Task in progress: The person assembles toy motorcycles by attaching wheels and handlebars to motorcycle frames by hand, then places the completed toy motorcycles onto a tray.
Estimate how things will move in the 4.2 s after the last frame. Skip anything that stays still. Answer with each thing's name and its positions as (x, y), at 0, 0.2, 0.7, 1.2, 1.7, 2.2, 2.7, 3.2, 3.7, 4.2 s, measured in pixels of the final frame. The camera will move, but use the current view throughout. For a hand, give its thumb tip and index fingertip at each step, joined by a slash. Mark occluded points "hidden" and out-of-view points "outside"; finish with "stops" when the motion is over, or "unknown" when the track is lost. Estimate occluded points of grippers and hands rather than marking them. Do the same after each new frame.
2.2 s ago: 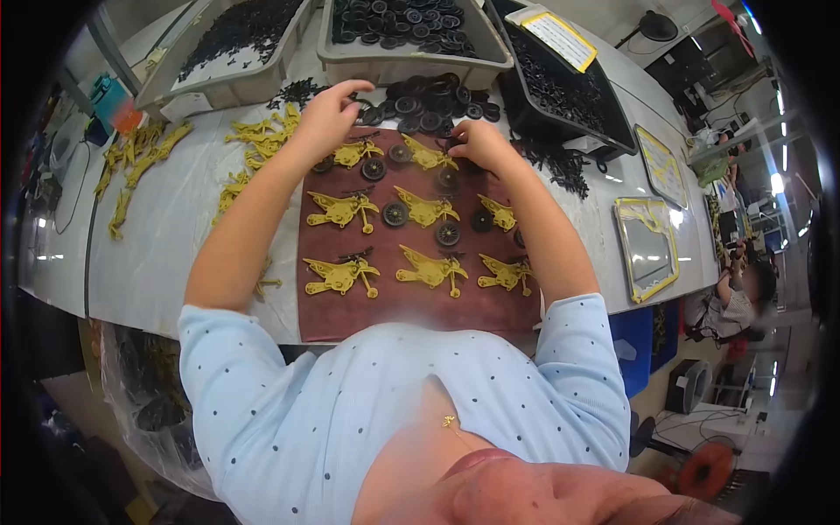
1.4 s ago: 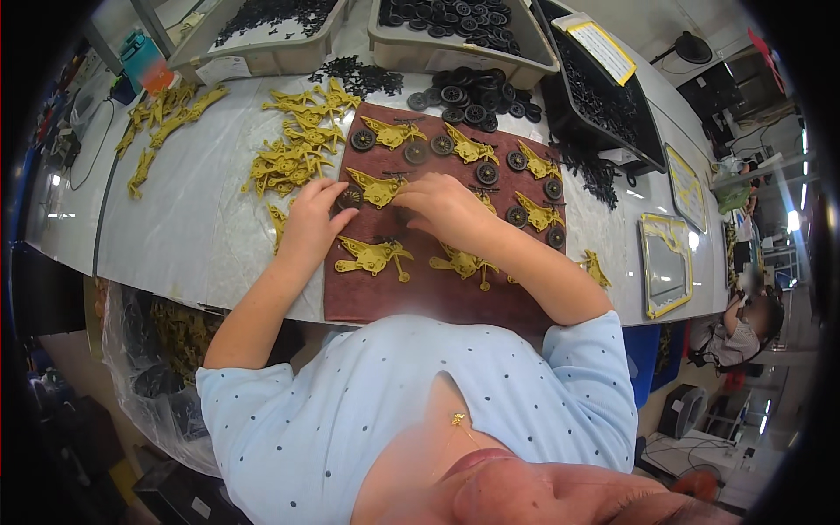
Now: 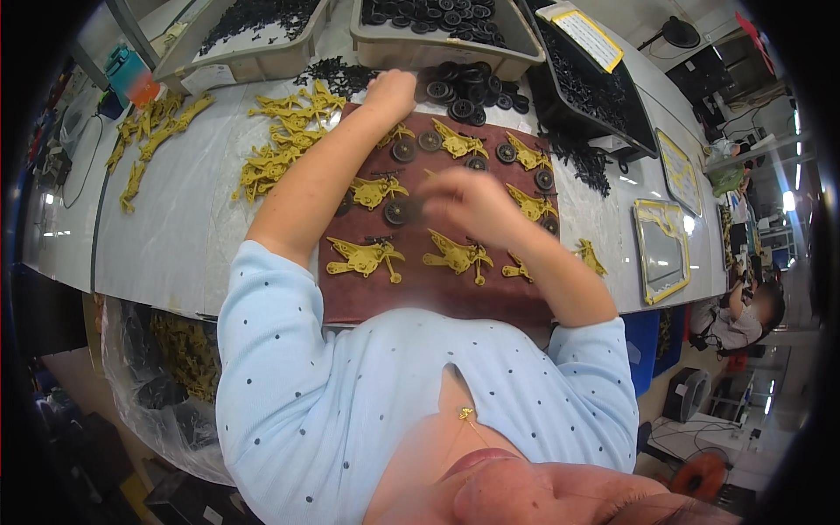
black toy wheel: (413, 207) (397, 279) stops
black toy wheel: hidden (406, 100) (335, 274) stops
black toy wheel: hidden hidden hidden hidden (476, 113) (492, 271) (478, 282) stops
black toy wheel: hidden hidden hidden hidden hidden (474, 104) (433, 259) stops
black toy wheel: hidden hidden hidden hidden hidden hidden hidden hidden (478, 98) (573, 213)
left hand: (409, 101)/(407, 89) (410, 112)/(409, 83) (342, 289)/(334, 257) (341, 279)/(329, 248) (440, 112)/(446, 99) (467, 115)/(470, 95) (423, 275)/(436, 245) (431, 256)/(434, 232) (431, 95)/(435, 89) (457, 82)/(456, 75)
right hand: (430, 205)/(422, 192) (407, 276)/(408, 266) (406, 282)/(404, 269) (411, 267)/(408, 255) (470, 120)/(482, 110) (487, 285)/(492, 255) (475, 296)/(481, 268) (501, 217)/(503, 204) (475, 104)/(485, 94) (578, 215)/(578, 204)

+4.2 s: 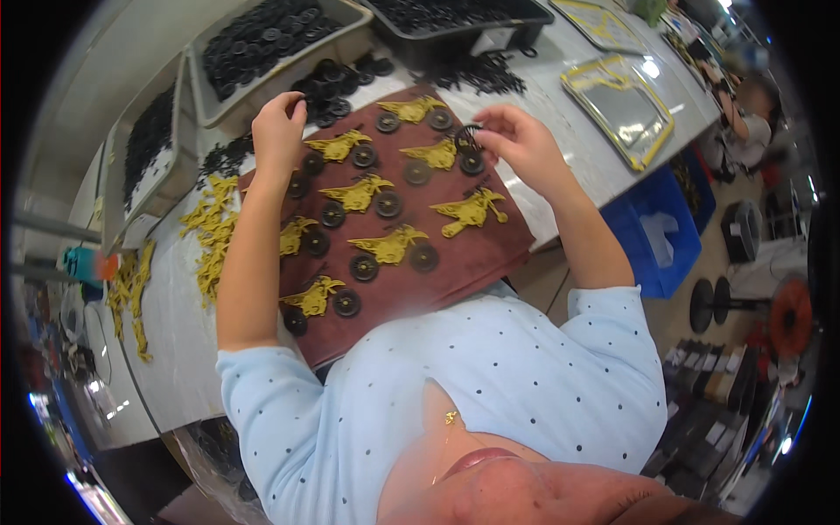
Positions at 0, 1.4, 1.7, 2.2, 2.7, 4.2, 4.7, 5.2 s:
black toy wheel: (469, 138) (500, 220) (502, 219) (502, 212) stops
black toy wheel: (301, 108) (446, 237) (450, 237) (451, 234) (451, 234) hidden hidden hidden
handful of small black plastic parts: hidden hidden (247, 145) (247, 145) (241, 147) (431, 244) (426, 235) hidden
small black kickstand: hidden hidden hidden hidden hidden hidden (478, 252) (510, 235)
left hand: (303, 102)/(300, 96) (443, 256)/(448, 232) (445, 254)/(446, 232) (415, 216)/(412, 198) (265, 148)/(252, 135) (417, 200)/(437, 209) (424, 195)/(442, 199) (460, 225)/(466, 209)
right hand: (480, 135)/(475, 124) (505, 215)/(506, 206) (500, 227)/(503, 215) (499, 187)/(499, 175) (507, 200)/(507, 193) (442, 226)/(433, 212) (484, 237)/(480, 219) (497, 235)/(501, 227)

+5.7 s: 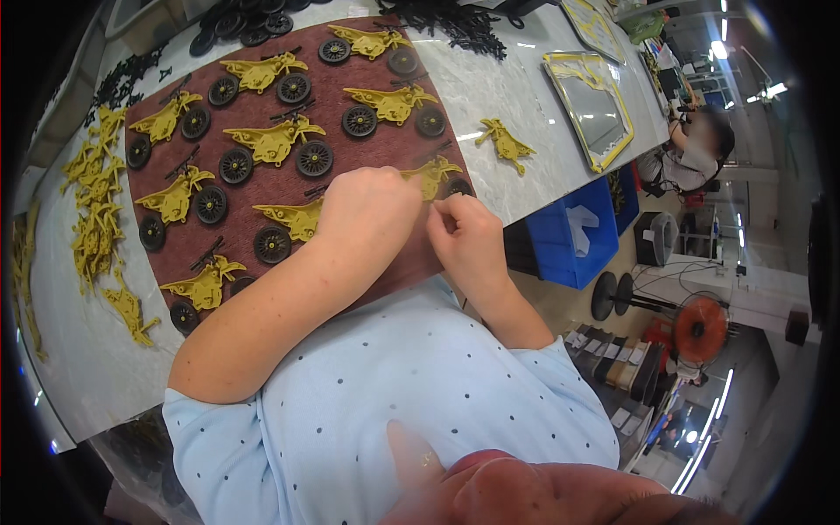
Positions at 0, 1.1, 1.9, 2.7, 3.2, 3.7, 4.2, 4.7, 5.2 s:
handful of small black plastic parts: hidden hidden hidden hidden hidden hidden (381, 184) (322, 250) hidden
small black kickstand: (441, 214) (438, 205) (440, 203) hidden hidden (442, 196) (440, 198) stops
small black kickstand: hidden hidden hidden hidden hidden hidden hidden (332, 233) (354, 241)
left hand: (398, 196)/(413, 180) (393, 195)/(396, 184) (397, 186)/(397, 187) (407, 188)/(408, 189) (403, 186)/(404, 186) (397, 185)/(395, 184) (406, 90)/(412, 169) (350, 171)/(353, 220) (295, 205)/(303, 188)
right hand: (432, 212)/(438, 211) (442, 211)/(445, 209) (442, 204)/(451, 209) (442, 205)/(454, 208) (449, 206)/(454, 205) (441, 197)/(451, 204) (424, 196)/(431, 152) (341, 243)/(346, 220) (360, 247)/(359, 234)

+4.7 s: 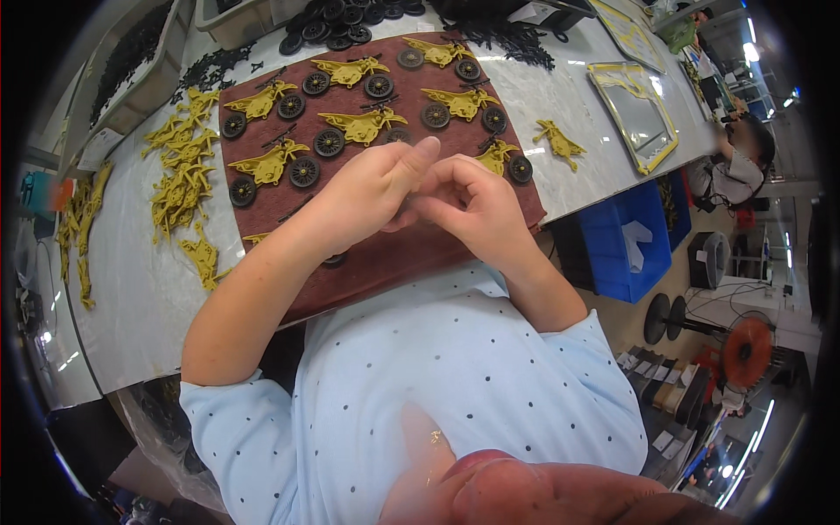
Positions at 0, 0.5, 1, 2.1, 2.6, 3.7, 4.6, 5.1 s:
handful of small black plastic parts: (406, 203) hidden hidden hidden (364, 160) hidden hidden hidden
small black kickstand: (411, 199) (428, 213) (408, 215) (413, 214) hidden hidden (392, 222) (392, 222)
small black kickstand: hidden hidden hidden hidden hidden (299, 230) (298, 264) (297, 268)
left hand: (432, 141)/(430, 188) (378, 180)/(385, 167) (382, 185)/(375, 184) (384, 183)/(381, 180) (382, 117)/(381, 145) (275, 217)/(272, 214) (288, 234)/(276, 228) (289, 231)/(276, 226)
right hand: (418, 208)/(423, 190) (432, 219)/(432, 207) (407, 224)/(418, 223) (411, 217)/(424, 220) (386, 188)/(391, 161) (317, 221)/(310, 209) (326, 255)/(314, 249) (322, 267)/(325, 265)

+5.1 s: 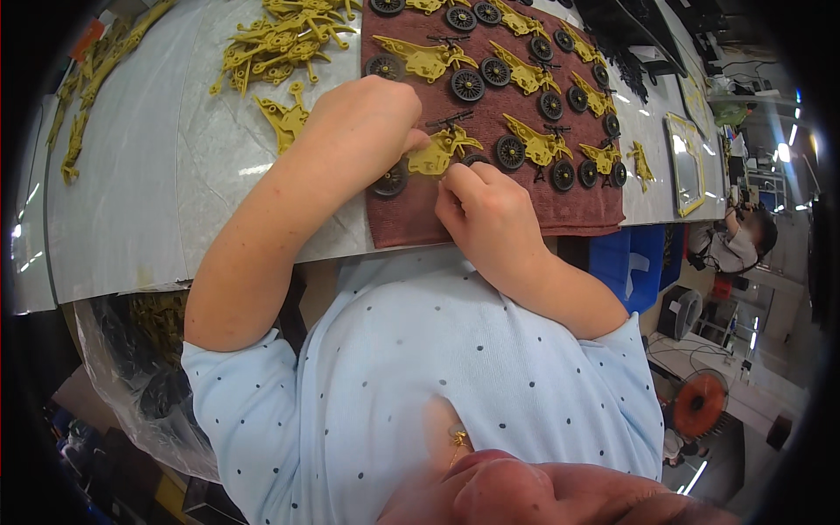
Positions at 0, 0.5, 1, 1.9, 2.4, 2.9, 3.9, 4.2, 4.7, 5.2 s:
handful of small black plastic parts: hidden hidden hidden hidden (409, 113) (391, 92) hidden hidden hidden hidden
small black kickstand: hidden hidden hidden hidden hidden (408, 82) (441, 81) (441, 84) (436, 86) (430, 85)
left hand: (417, 140)/(397, 128) (419, 137)/(398, 129) (420, 138)/(398, 132) (420, 141)/(402, 131) (425, 21)/(449, 83) (404, 12)/(430, 62) (385, 74)/(393, 68) (386, 83)/(408, 68) (394, 79)/(411, 68) (392, 77)/(409, 67)
right hand: (447, 193)/(455, 192) (442, 189)/(456, 189) (439, 190)/(455, 183) (441, 183)/(456, 199) (462, 111)/(452, 86) (418, 93)/(417, 68) (451, 82)/(451, 71) (449, 88)/(452, 81) (444, 91)/(449, 85) (438, 86)/(450, 88)

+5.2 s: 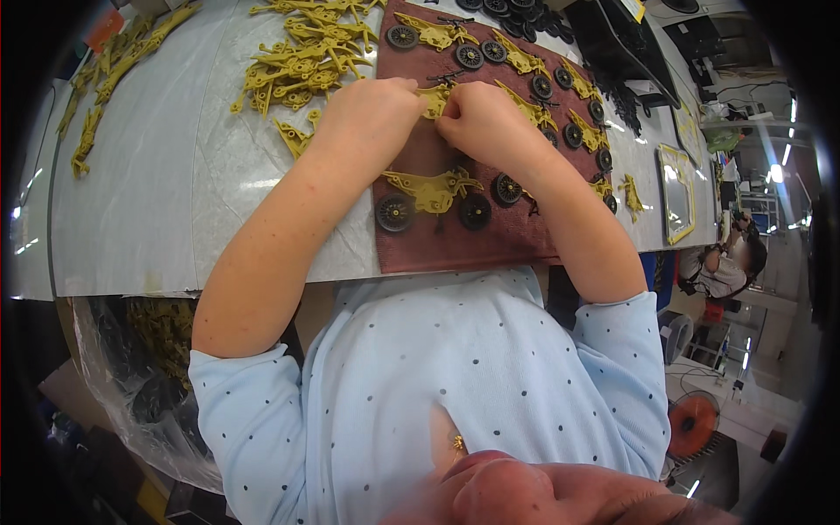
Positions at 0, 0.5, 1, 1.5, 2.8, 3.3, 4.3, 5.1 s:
handful of small black plastic parts: hidden hidden (453, 135) (478, 112) hidden hidden hidden hidden
small black kickstand: hidden hidden (474, 127) (537, 104) (512, 128) (524, 133) (516, 141) hidden
left hand: (402, 111)/(418, 101) (415, 73)/(422, 45) (487, 52)/(472, 81) (513, 67)/(512, 98) (499, 104)/(491, 108) (488, 111)/(492, 108) (514, 112)/(513, 113) (565, 129)/(567, 129)
right hand: (444, 121)/(455, 124) (467, 94)/(481, 108) (479, 137)/(473, 111) (537, 111)/(529, 96) (516, 132)/(514, 129) (528, 132)/(532, 143) (529, 153)/(544, 157) (614, 152)/(609, 145)

